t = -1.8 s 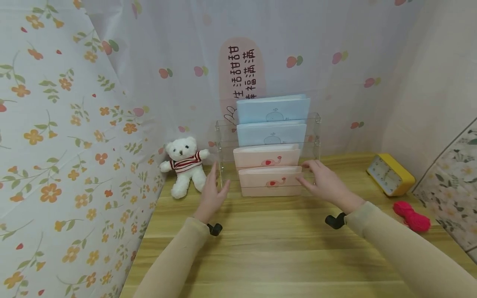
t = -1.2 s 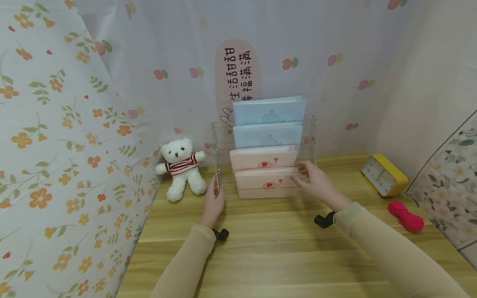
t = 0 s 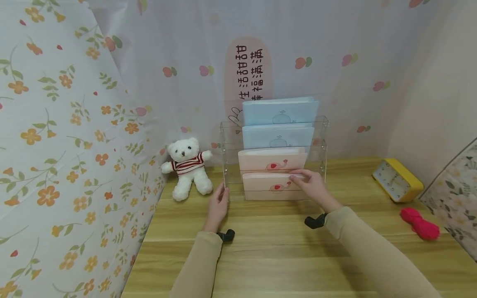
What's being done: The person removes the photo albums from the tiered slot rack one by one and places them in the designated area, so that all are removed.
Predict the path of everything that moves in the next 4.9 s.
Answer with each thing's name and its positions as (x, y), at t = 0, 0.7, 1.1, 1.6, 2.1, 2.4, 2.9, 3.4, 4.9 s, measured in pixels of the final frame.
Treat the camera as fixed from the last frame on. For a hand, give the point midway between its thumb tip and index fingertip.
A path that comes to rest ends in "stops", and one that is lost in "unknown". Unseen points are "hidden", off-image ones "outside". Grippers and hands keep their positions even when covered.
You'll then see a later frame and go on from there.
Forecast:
pink elephant photo album: (274, 186) (271, 178) (276, 195) (281, 222) (284, 234) (285, 237) (284, 254) stops
right hand: (293, 175) (296, 168) (300, 182) (299, 202) (299, 212) (299, 217) (295, 232) (293, 236) (308, 158)

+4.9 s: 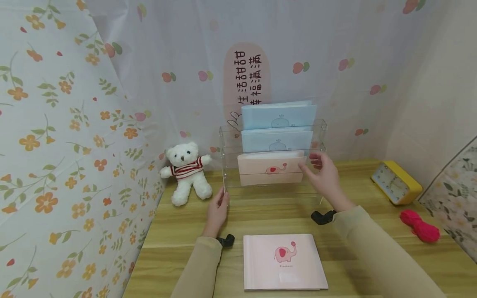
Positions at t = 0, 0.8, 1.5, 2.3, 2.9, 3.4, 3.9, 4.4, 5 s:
pink elephant photo album: (271, 169) (271, 169) (271, 169) (271, 169) (271, 169) (274, 157) (270, 183) (272, 206) (276, 214)
right hand: (308, 161) (301, 154) (288, 156) (286, 160) (287, 158) (295, 148) (292, 169) (289, 190) (287, 195)

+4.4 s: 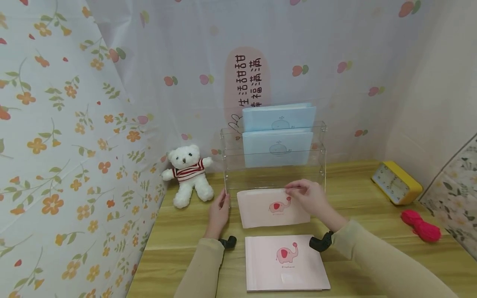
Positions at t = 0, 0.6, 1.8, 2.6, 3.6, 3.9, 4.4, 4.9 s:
pink elephant photo album: (274, 207) (277, 215) (275, 225) (276, 229) stops
right hand: (289, 190) (288, 196) (285, 208) (286, 215) (295, 186) (309, 153) (310, 136) (302, 130)

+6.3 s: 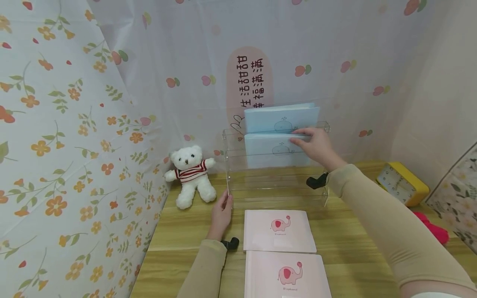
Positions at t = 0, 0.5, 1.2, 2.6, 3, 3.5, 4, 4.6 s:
blue whale photo album: (279, 150) (278, 148) (307, 129) (381, 176) (366, 179) (357, 182) (350, 183) (340, 185)
right hand: (294, 137) (295, 135) (336, 124) (417, 185) (398, 181) (384, 178) (375, 176) (370, 184)

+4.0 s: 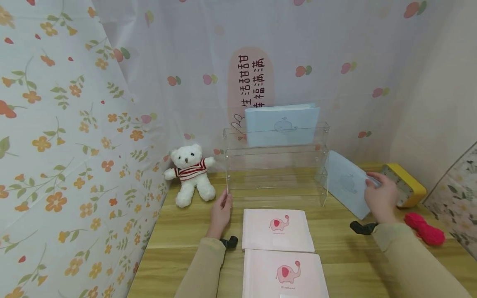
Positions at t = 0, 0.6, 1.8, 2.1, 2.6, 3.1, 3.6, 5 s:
blue whale photo album: (349, 184) (339, 185) stops
right hand: (374, 177) (368, 185) (364, 199) (365, 198) (347, 158) (330, 117) (310, 103) (302, 106)

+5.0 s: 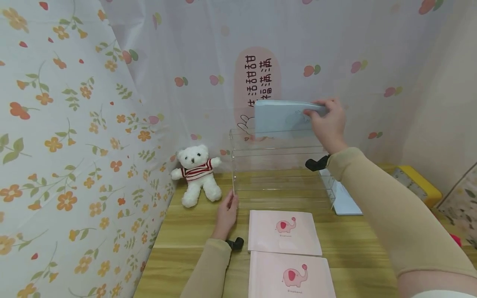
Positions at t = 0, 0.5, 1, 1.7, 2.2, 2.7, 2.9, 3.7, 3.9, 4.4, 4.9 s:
blue whale photo album: (289, 119) (302, 113) (314, 154) (342, 198) (356, 216) (364, 228) (364, 228) (368, 238) (369, 239) (372, 244) (373, 247)
right hand: (310, 106) (329, 102) (338, 143) (365, 189) (375, 201) (381, 211) (382, 212) (378, 217) (377, 219) (378, 227) (378, 231)

